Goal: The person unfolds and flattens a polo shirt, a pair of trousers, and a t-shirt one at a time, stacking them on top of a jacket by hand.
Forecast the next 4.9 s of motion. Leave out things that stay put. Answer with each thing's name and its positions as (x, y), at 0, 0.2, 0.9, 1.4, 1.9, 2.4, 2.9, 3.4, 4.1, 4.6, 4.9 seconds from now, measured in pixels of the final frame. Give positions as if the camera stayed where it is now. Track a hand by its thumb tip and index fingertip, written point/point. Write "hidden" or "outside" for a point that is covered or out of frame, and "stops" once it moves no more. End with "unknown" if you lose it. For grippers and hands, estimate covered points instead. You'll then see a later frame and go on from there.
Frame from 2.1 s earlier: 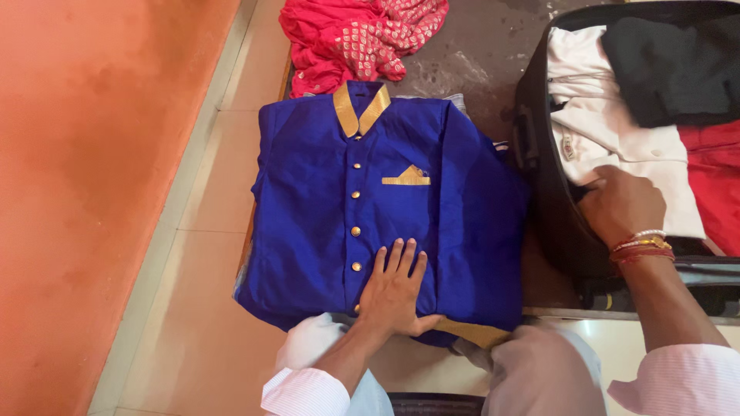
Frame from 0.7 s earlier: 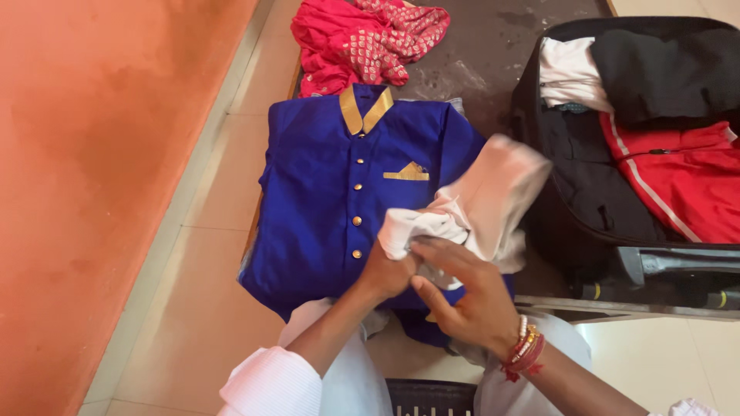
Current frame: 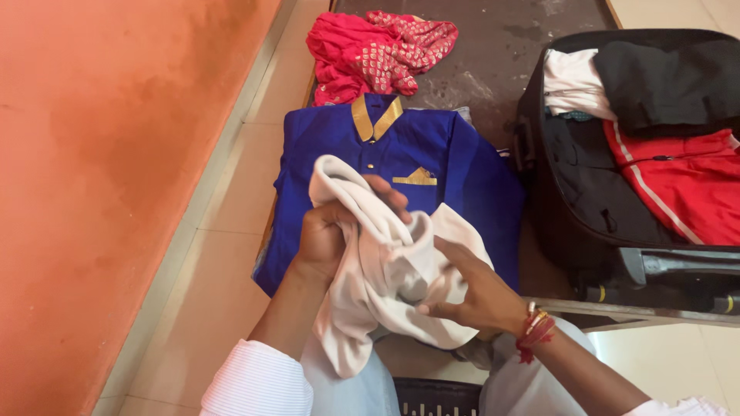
white polo shirt: (391, 272) (400, 273) (397, 284) (419, 274) (392, 269) (409, 311) (433, 231) (423, 229) (419, 233) (415, 244) (420, 245)
left hand: (347, 213)/(386, 180) (365, 228)/(394, 208) (354, 221)/(380, 202) (374, 228)/(390, 223) (328, 204)/(334, 193) (337, 171)/(329, 199) (366, 152)/(341, 124) (389, 233)/(396, 229) (402, 219)/(389, 215) (407, 211)/(407, 214) (418, 202)/(424, 209)
right hand: (425, 310)/(432, 240) (442, 299)/(444, 285) (449, 361)/(432, 343) (482, 264)/(468, 246) (434, 358)/(427, 333) (465, 331)/(460, 291) (483, 175)/(507, 136) (447, 230)/(451, 231) (473, 183)/(487, 181) (437, 215)/(446, 217) (430, 211)/(430, 208)

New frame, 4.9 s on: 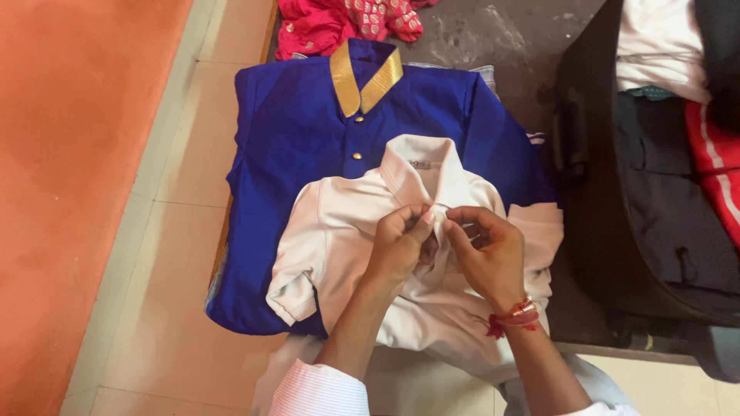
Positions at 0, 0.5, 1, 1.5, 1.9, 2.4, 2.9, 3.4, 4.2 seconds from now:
white polo shirt: (434, 272) (426, 272) outside outside outside outside outside outside outside
left hand: (432, 210)/(440, 217) (435, 216)/(443, 226) (435, 414)/outside unknown
right hand: (450, 225)/(449, 219) (445, 230)/(449, 222) outside unknown

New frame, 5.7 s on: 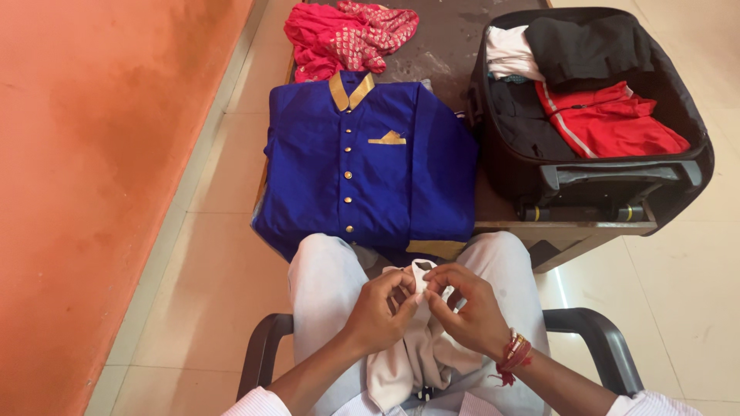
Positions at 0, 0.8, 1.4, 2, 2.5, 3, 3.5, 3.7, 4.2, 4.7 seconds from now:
white polo shirt: (416, 344) (417, 343) (420, 343) (419, 325) (420, 329) (421, 335) (417, 328) (412, 304) (360, 277) (360, 271)
left hand: (419, 296)/(414, 294) (416, 299)/(413, 295) (420, 309)/(418, 289) (401, 301)/(401, 301) (397, 291)/(398, 294) (399, 331)/(401, 327) (377, 307)/(378, 296) (357, 263)/(360, 248) (298, 232)/(278, 225) (326, 237)/(281, 214)
right hand: (429, 293)/(431, 292) (426, 297)/(426, 275) (432, 290)/(427, 277) (458, 297)/(453, 286) (444, 314)/(435, 301) (448, 305)/(430, 282) (471, 266)/(468, 251) (465, 265)/(474, 246) (453, 281)/(451, 265) (387, 270)/(378, 215)

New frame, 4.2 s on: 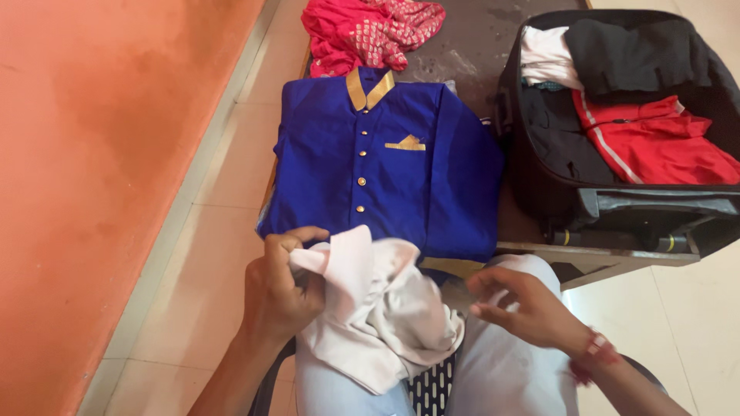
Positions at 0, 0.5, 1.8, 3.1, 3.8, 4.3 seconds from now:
white polo shirt: (379, 310) (378, 299) (361, 214) (396, 181) (380, 160) (380, 161)
left hand: (314, 254)/(294, 246) (346, 268)/(301, 243) (261, 129)/(249, 132) (298, 133)/(305, 130) (327, 160)/(317, 146) (340, 221)/(323, 236)
right hand: (475, 313)/(473, 294) (403, 294)/(398, 232) (457, 270)/(459, 255) (480, 109)/(487, 107) (435, 136)/(444, 106) (443, 202)/(453, 196)

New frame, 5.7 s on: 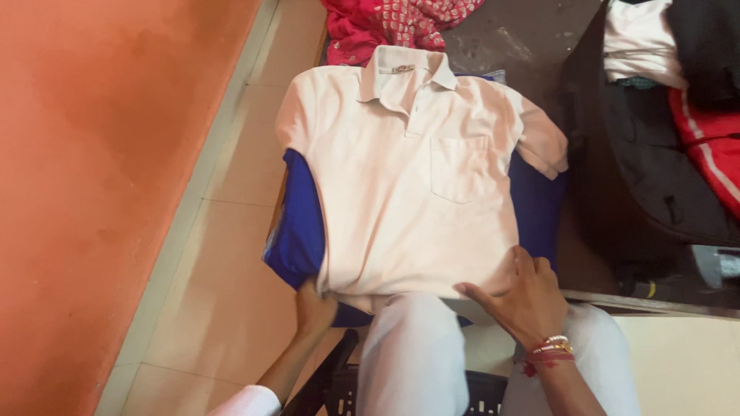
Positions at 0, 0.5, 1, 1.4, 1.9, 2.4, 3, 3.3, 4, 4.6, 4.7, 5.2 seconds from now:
white polo shirt: (410, 191) (403, 197) (400, 189) (401, 187) (394, 186) (398, 185) (401, 180) (400, 181) (397, 184) (390, 181) (389, 185) (379, 183)
left hand: (333, 292)/(326, 282) (276, 298)/(280, 283) (311, 303)/(314, 291) (312, 303)/(318, 301) (323, 335)/(329, 335) (324, 332)/(330, 334) (322, 323)/(329, 326) (302, 286)/(306, 285) (387, 238)/(380, 234) (456, 240)/(440, 196) stops
right hand: (456, 288)/(516, 255) (506, 267)/(525, 256) (518, 269)/(510, 265) (502, 284)/(506, 288) (506, 318)/(504, 318) (513, 315)/(514, 316) (513, 309)/(516, 309) (490, 297)/(505, 309) (521, 180)/(537, 163) (505, 157)/(548, 119) (512, 160)/(548, 127) (451, 209)/(449, 191)

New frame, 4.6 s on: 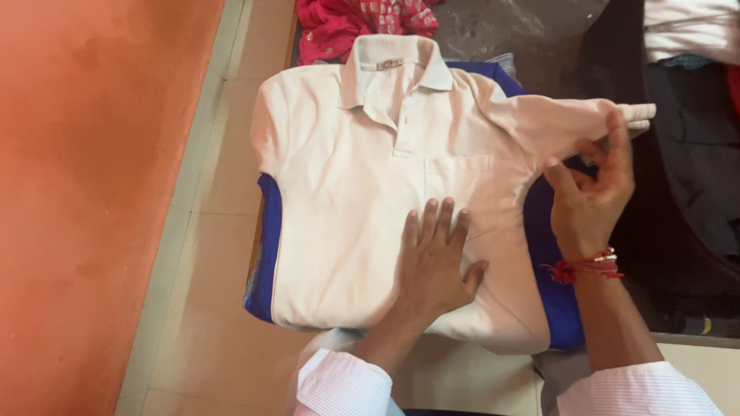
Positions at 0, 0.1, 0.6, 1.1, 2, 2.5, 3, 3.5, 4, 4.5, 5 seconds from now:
white polo shirt: (399, 196) (398, 197) (386, 199) (391, 203) (387, 200) (407, 198) (404, 215) (413, 211) (398, 203) stops
left hand: (482, 264)/(460, 210) (481, 265)/(460, 210) (476, 261)/(458, 213) (431, 165)/(421, 155) (508, 90)/(494, 65) (538, 115)/(553, 113) (448, 178)/(445, 163) (282, 166)/(265, 164) (364, 251)/(337, 208) (376, 252)/(337, 213) (465, 290)/(441, 237)
right hand: (544, 164)/(603, 113) (550, 164)/(599, 119) (475, 230)/(472, 209) (484, 220)/(493, 186) (519, 202)/(529, 226) (487, 218)/(515, 235) (502, 206)/(539, 163) (495, 218)/(536, 175) (448, 260)/(468, 203) (457, 257)/(466, 219) (461, 277)/(470, 222)

